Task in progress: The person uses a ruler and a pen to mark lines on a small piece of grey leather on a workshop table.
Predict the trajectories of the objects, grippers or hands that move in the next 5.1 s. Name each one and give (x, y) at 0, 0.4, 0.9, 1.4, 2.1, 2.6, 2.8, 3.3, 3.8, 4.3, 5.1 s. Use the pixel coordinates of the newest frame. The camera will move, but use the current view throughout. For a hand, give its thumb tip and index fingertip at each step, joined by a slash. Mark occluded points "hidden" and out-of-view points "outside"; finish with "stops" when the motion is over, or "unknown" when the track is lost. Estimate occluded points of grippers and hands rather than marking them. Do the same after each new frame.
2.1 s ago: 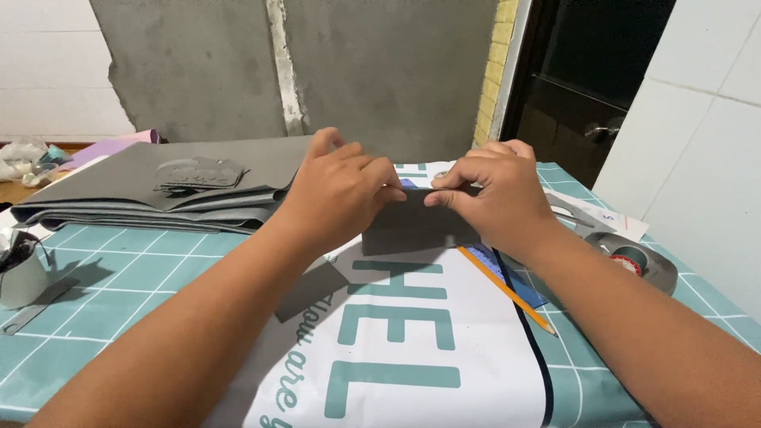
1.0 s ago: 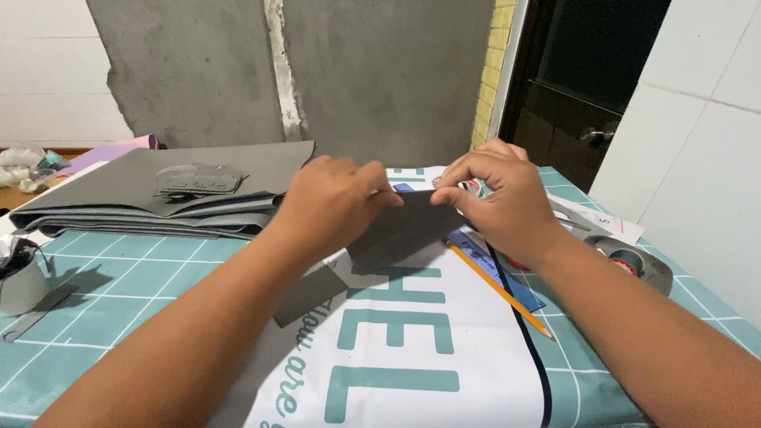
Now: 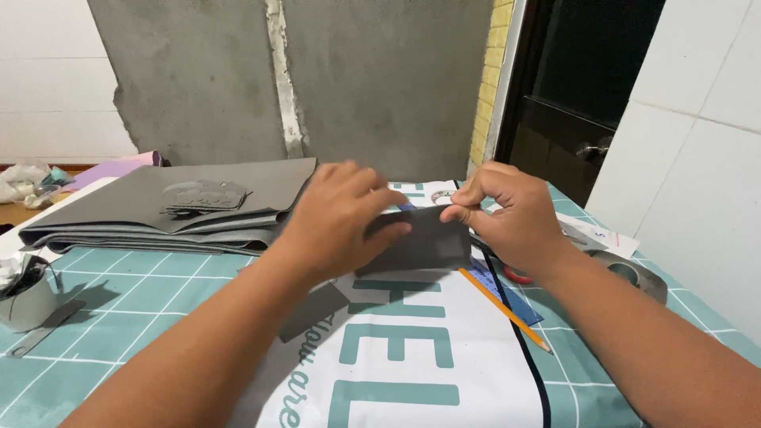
small folded grey leather piece: (416, 241) (410, 236) (383, 291) (387, 288) (384, 279) (371, 276) stops
small black hammer: hidden hidden (450, 230) (457, 232) (453, 190) (445, 211) (437, 210) (441, 245) (424, 238) (421, 234) (409, 236)
orange pencil: (503, 309) (503, 309) (503, 309) (505, 288) (511, 284) stops
left hand: (402, 224)/(396, 210) (398, 211)/(392, 216) (396, 240)/(392, 238) (408, 280)/(401, 256) (410, 289)/(396, 243) (409, 294)/(397, 240) (412, 295)/(399, 243) (419, 287)/(400, 243) (424, 292)/(395, 240) (433, 298)/(391, 239) (427, 292)/(379, 232)
right hand: (440, 206)/(459, 209) (407, 246)/(415, 203) (458, 268)/(482, 277) (478, 254)/(501, 269) (461, 204)/(460, 196) (438, 211)/(428, 215) (430, 216)/(421, 223) (430, 250)/(420, 256) (426, 240)/(415, 253) (418, 237)/(411, 248) (408, 241)/(400, 252)

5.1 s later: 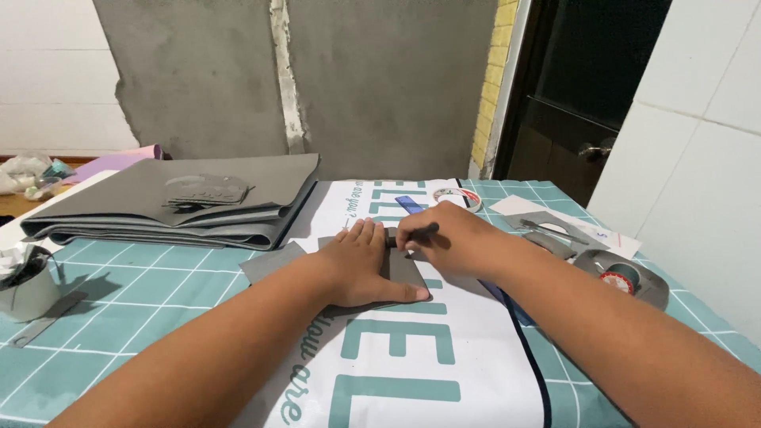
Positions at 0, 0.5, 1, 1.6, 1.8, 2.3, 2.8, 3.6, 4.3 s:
small black hammer: (411, 234) (408, 219) (432, 233) (410, 220) (406, 218) (410, 216) (434, 235) (415, 218) (414, 207)
right hand: (411, 239)/(403, 251) (405, 225)/(399, 238) (420, 254)/(405, 264) (404, 234)/(389, 242) (402, 228)/(388, 236) (405, 225)/(391, 232) (427, 259)/(408, 269) (409, 232)/(394, 241) (410, 214)/(397, 222)

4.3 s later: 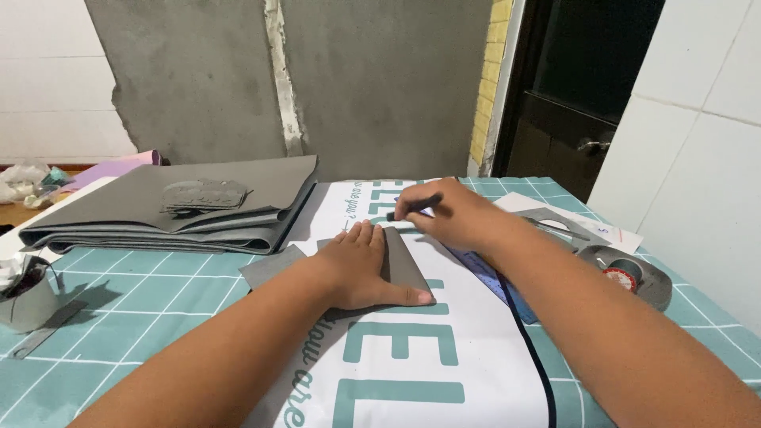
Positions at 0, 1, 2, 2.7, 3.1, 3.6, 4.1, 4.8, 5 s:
small black hammer: (414, 208) (414, 217) (399, 224) (420, 225) (408, 216) (402, 219) (422, 204) (422, 230) (416, 224)
left hand: (434, 299)/(378, 230) (433, 297)/(379, 231) (434, 297)/(376, 231) (433, 296)/(377, 232) (434, 297)/(376, 233) (433, 295)/(375, 233) (408, 240)/(377, 226) (426, 290)/(382, 231) (425, 291)/(380, 231)
right hand: (409, 215)/(397, 224) (406, 233)/(392, 241) (398, 230)/(393, 242) (412, 245)/(400, 255) (400, 230)/(389, 239) (397, 226)/(392, 238) (409, 214)/(400, 216) (406, 252)/(395, 256) (404, 244)/(390, 248)

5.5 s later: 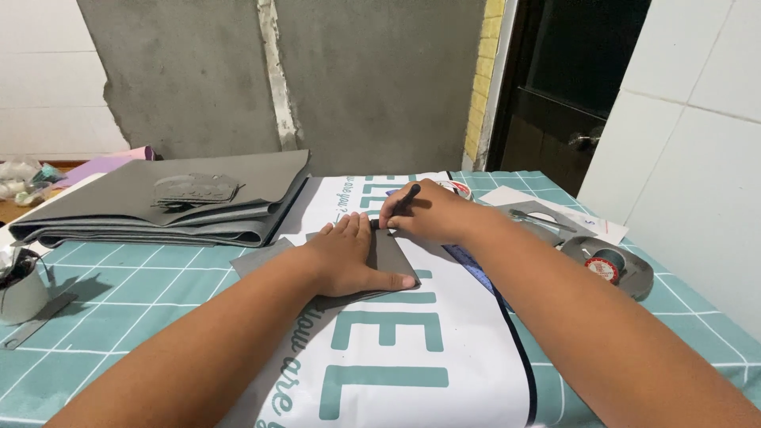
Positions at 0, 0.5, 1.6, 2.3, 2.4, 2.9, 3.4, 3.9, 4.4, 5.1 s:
small black hammer: (396, 208) (391, 213) (405, 214) (393, 212) (392, 211) (389, 213) (409, 215) (417, 220) (436, 227) (438, 234)
left hand: (415, 281)/(365, 220) (415, 279)/(365, 220) (415, 279)/(370, 222) (416, 279)/(368, 223) (416, 280)/(367, 223) (415, 276)/(368, 221) (401, 226)/(384, 200) (381, 202)/(380, 205) (391, 213)/(388, 212) (400, 226)/(400, 224)
right hand: (389, 222)/(379, 227) (386, 221)/(381, 231) (394, 236)/(381, 246) (385, 222)/(381, 234) (386, 223)/(379, 233) (393, 221)/(384, 231) (400, 231)/(385, 238) (406, 238)/(395, 250) (422, 256)/(410, 260) (425, 262)/(417, 267)

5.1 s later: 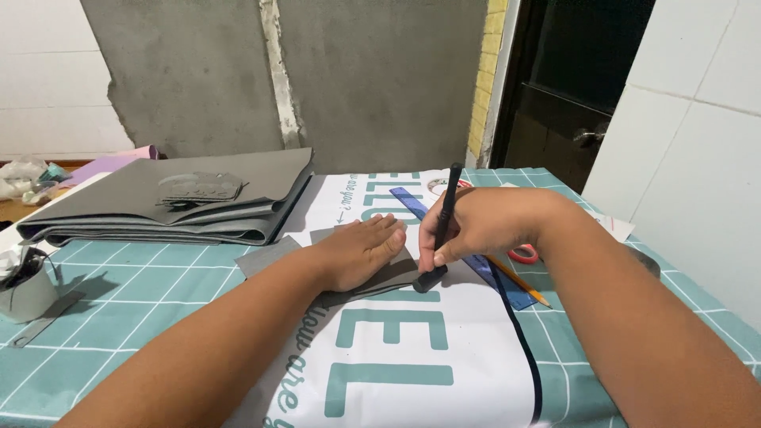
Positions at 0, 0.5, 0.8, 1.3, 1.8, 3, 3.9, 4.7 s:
small black hammer: (442, 232) (423, 199) (415, 209) (430, 213) (439, 220) (411, 210) (441, 222) (446, 212)
left hand: (405, 224)/(404, 222) (377, 200)/(377, 194) (382, 199)/(378, 189) (382, 202)/(381, 197) (383, 204)/(382, 200) (374, 196)/(380, 195) (382, 201)/(380, 203) (385, 205)/(378, 201)
right hand: (430, 261)/(421, 265) (407, 217)/(396, 220) (404, 227)/(394, 235) (413, 238)/(404, 249) (428, 245)/(417, 253) (397, 225)/(387, 231) (429, 254)/(420, 258) (431, 249)/(421, 254)

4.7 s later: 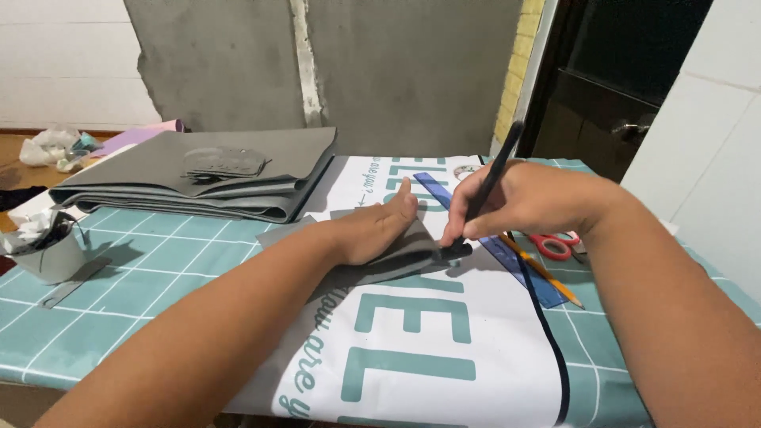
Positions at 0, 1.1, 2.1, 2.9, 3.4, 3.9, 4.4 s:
small black hammer: (479, 199) (470, 205) (463, 202) (479, 181) (453, 198) (465, 211) (472, 204)
left hand: (414, 188)/(405, 184) (400, 173)/(407, 187) (399, 173)/(412, 191) (422, 251)/(409, 188) (431, 279)/(404, 187) stops
right hand: (461, 237)/(449, 241) (449, 244)/(436, 246) (449, 223)/(436, 234) (457, 216)/(444, 217) (442, 220)/(430, 231) (453, 246)/(438, 251) (458, 240)/(445, 245)

